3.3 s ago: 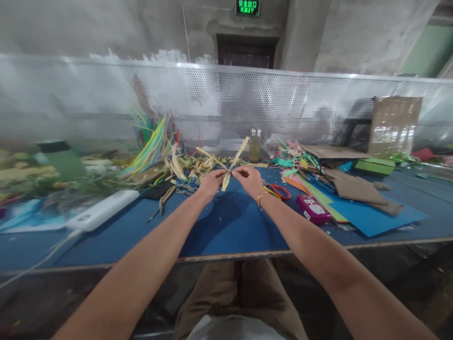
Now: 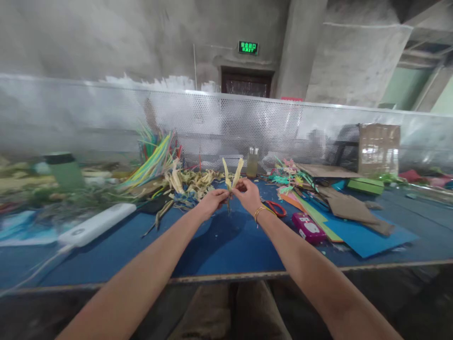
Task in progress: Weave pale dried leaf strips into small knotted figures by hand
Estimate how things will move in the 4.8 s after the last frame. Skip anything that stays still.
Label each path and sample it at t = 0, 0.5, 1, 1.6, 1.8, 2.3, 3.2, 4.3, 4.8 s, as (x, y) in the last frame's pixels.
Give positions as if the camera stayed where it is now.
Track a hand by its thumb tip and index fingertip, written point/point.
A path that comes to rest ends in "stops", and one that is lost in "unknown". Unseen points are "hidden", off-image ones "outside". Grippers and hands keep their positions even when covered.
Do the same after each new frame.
right hand: (233, 190)/(235, 187) (232, 192)/(234, 194) (231, 189)/(233, 192) (228, 192)/(228, 193) (226, 194)/(226, 196) (231, 190)/(228, 191) (231, 190)/(229, 192) (233, 189)/(238, 177) (230, 191)/(231, 195)

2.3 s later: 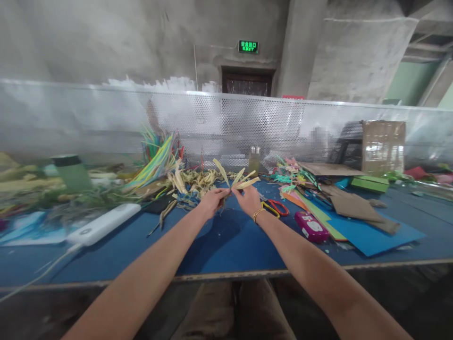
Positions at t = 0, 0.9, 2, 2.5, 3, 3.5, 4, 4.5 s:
right hand: (233, 189)/(230, 191) (232, 189)/(231, 191) (234, 188)/(240, 176) (231, 190)/(233, 194) (227, 192)/(227, 193) (236, 188)/(236, 183) (231, 192)/(232, 190) (229, 192)/(228, 193)

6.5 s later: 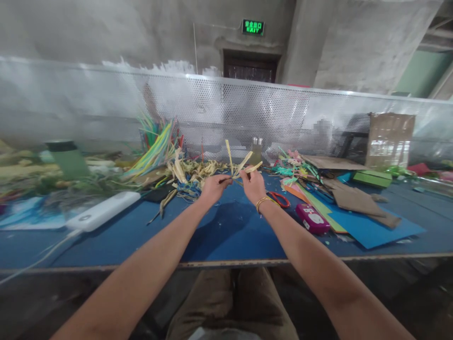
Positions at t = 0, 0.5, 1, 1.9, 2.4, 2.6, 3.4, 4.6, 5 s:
right hand: (242, 171)/(242, 176) (236, 174)/(237, 180) (235, 174)/(235, 180) (236, 174)/(238, 178) (235, 173)/(238, 178) (232, 177)/(233, 182) (236, 175)/(236, 178) stops

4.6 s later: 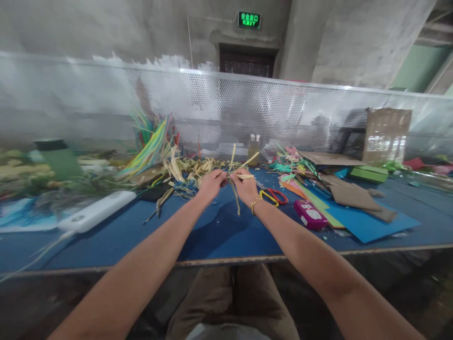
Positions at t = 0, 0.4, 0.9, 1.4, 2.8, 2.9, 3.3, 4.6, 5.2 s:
right hand: (232, 175)/(233, 179) (232, 174)/(235, 178) (232, 174)/(235, 176) (232, 173)/(237, 174) (240, 170)/(245, 158) (236, 174)/(231, 168) (231, 179)/(226, 175) (231, 174)/(234, 179) (233, 173)/(235, 180)

